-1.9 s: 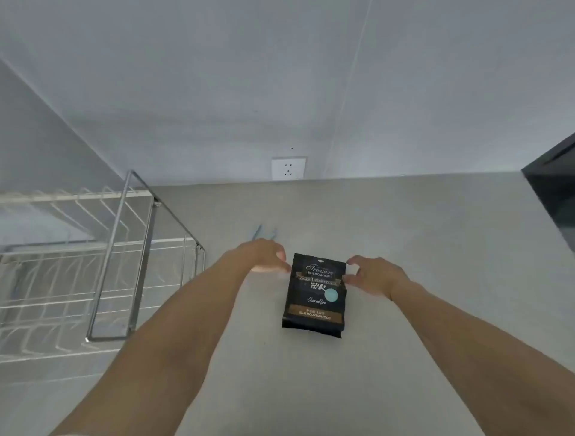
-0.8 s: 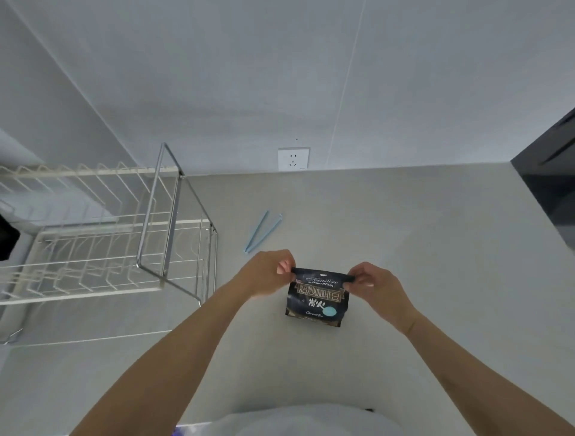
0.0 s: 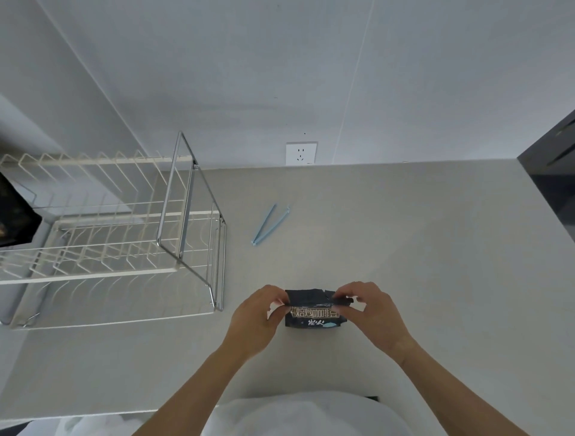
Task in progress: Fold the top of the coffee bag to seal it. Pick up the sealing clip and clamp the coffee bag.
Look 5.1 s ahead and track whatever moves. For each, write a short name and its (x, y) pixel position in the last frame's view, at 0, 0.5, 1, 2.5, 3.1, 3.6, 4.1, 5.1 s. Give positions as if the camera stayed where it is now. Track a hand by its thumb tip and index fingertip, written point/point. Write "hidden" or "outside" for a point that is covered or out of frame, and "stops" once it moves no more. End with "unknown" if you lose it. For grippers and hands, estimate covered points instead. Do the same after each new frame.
small black coffee bag: (314, 309) (314, 307) (315, 307) (317, 312) (320, 312) (323, 312) (336, 313) (340, 315)
light blue sealing clip: (270, 225) (270, 225) (267, 235) (317, 298) (320, 300) (323, 298) (336, 299) (341, 300)
left hand: (284, 305)/(287, 303) (266, 253)/(259, 236) (254, 249)/(253, 245) (292, 306)/(289, 296) (305, 305)/(311, 286) (313, 305)/(314, 289) (346, 301)/(344, 289) (348, 300)/(342, 294)
right hand: (336, 306)/(334, 301) (332, 304)/(329, 298) (331, 303)/(331, 299) (335, 310)/(333, 296) (344, 319)/(344, 288) (344, 309)/(347, 296) (351, 308)/(353, 295) (353, 300)/(353, 296)

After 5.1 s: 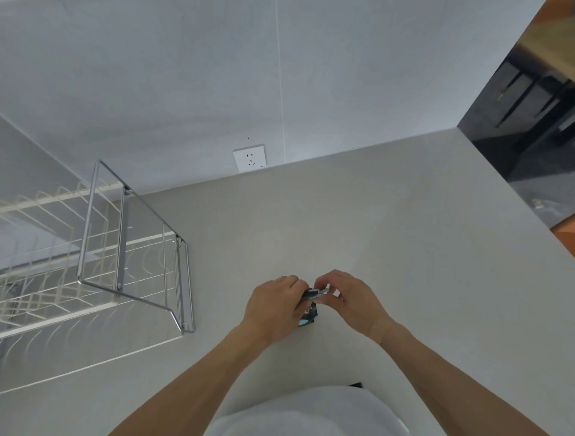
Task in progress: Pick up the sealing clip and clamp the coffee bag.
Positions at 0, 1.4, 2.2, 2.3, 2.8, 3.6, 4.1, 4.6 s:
small black coffee bag: (307, 311) (297, 314) (301, 315) (298, 316) (276, 317) stops
light blue sealing clip: (314, 295) (302, 300) (303, 305) (301, 306) (268, 304) (273, 307) (271, 307) (273, 312)
left hand: (310, 294)/(305, 290) (297, 290)/(303, 294) (303, 292)/(308, 296) (301, 292)/(304, 291) (258, 304)/(260, 295) (261, 300)/(260, 290) (260, 304)/(257, 298) (263, 301)/(259, 301)
right hand: (316, 293)/(316, 290) (302, 299)/(304, 295) (307, 306)/(310, 301) (308, 305)/(310, 297) (267, 301)/(268, 292) (268, 299)/(271, 300) (265, 299)/(267, 299) (262, 304)/(273, 308)

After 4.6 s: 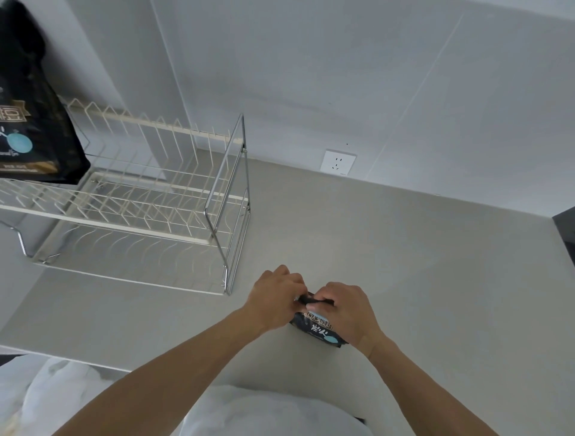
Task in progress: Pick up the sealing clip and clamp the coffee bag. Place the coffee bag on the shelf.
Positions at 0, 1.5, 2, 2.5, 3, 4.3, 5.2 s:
small black coffee bag: (316, 322) (326, 317) (324, 324) (333, 327) (321, 188) (102, 158) (131, 135)
light blue sealing clip: (316, 314) (328, 309) (325, 318) (337, 317) (332, 162) (106, 143) (132, 117)
left hand: (311, 299)/(304, 297) (305, 302)/(308, 299) (300, 335)/(310, 308) (304, 327)/(317, 299) (263, 199)/(271, 127) (72, 168)/(73, 122) (104, 148)/(98, 104)
right hand: (311, 302)/(319, 310) (343, 320)/(345, 313) (332, 353)/(340, 317) (346, 342)/(358, 311) (345, 227)/(381, 155) (119, 169)/(131, 135) (138, 157)/(165, 117)

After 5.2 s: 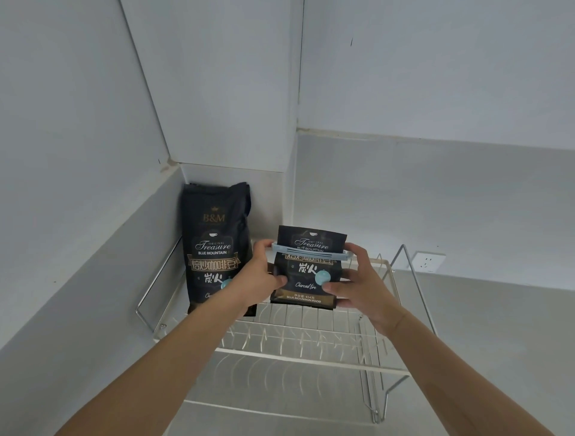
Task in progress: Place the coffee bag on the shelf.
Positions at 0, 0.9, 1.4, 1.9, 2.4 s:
left hand: (284, 281)/(275, 244) (287, 292)/(278, 244) (292, 291)/(284, 249) (292, 288)/(283, 249) (293, 280)/(277, 247)

